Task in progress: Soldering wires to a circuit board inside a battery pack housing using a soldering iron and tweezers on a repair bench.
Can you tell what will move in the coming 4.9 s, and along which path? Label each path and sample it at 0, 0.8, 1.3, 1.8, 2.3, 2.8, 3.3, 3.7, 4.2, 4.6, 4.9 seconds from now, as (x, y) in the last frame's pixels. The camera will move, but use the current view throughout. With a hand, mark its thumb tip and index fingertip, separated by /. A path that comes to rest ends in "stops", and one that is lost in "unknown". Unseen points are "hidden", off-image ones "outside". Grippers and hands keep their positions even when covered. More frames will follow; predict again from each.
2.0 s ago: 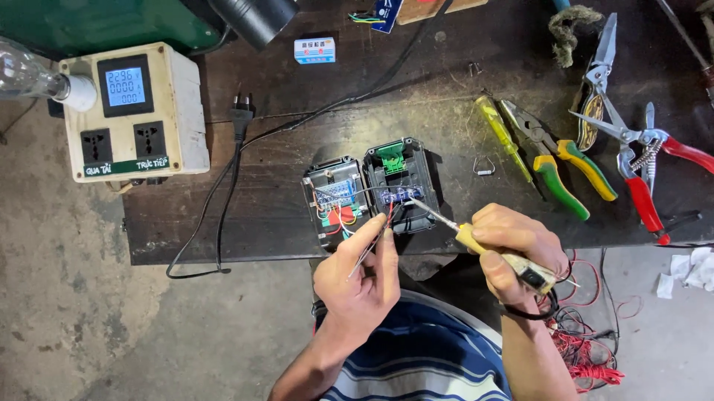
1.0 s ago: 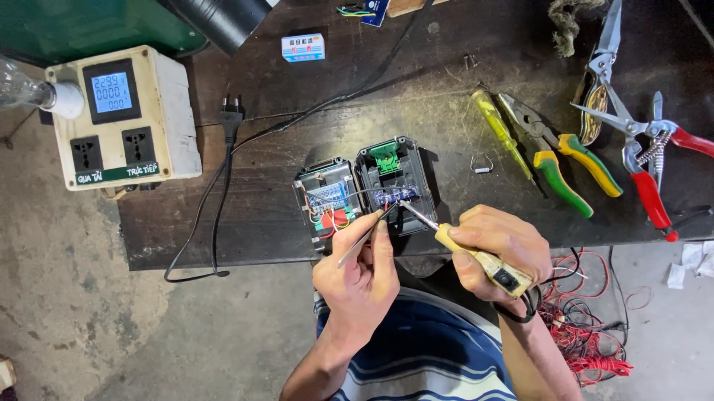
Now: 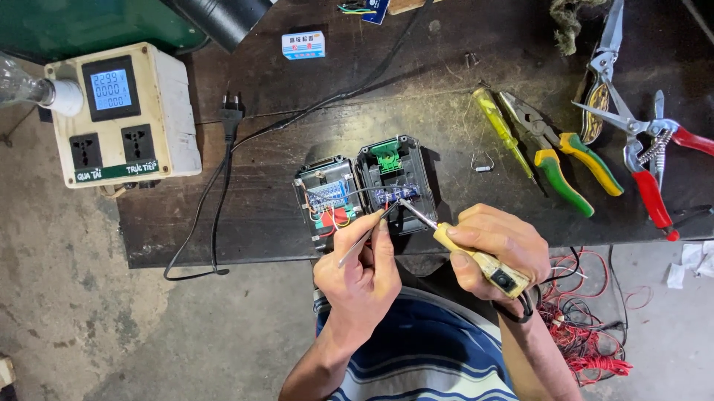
soldering iron with cream handle: (450, 238) (447, 241) (444, 242) (443, 243) (440, 241) (462, 246) (566, 16) outside outside outside outside
right hand: (457, 252)/(455, 235) (455, 251)/(451, 239) (452, 256)/(448, 243) (450, 253)/(445, 244) (442, 253)/(435, 247) (476, 263)/(464, 247) (536, 0)/outside outside outside outside outside

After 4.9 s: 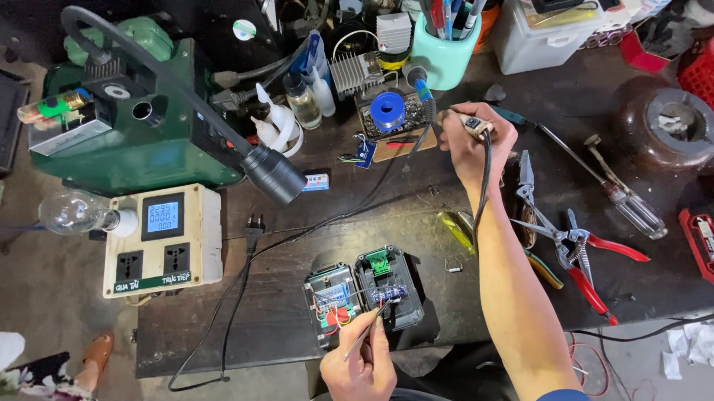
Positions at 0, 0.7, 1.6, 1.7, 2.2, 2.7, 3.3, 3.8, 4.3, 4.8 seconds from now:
soldering iron with cream handle: (459, 118) (458, 119) (465, 119) (463, 122) (472, 137) (485, 140) (468, 329) (439, 327) (433, 328) (431, 327)
right hand: (449, 113)/(444, 115) (449, 115)/(444, 113) (463, 113)/(455, 112) (464, 116)/(457, 118) (473, 129)/(466, 132) (489, 135)/(480, 134) (469, 329)/(474, 323) (439, 329)/(442, 324) (433, 329)/(435, 325) (431, 328)/(433, 325)

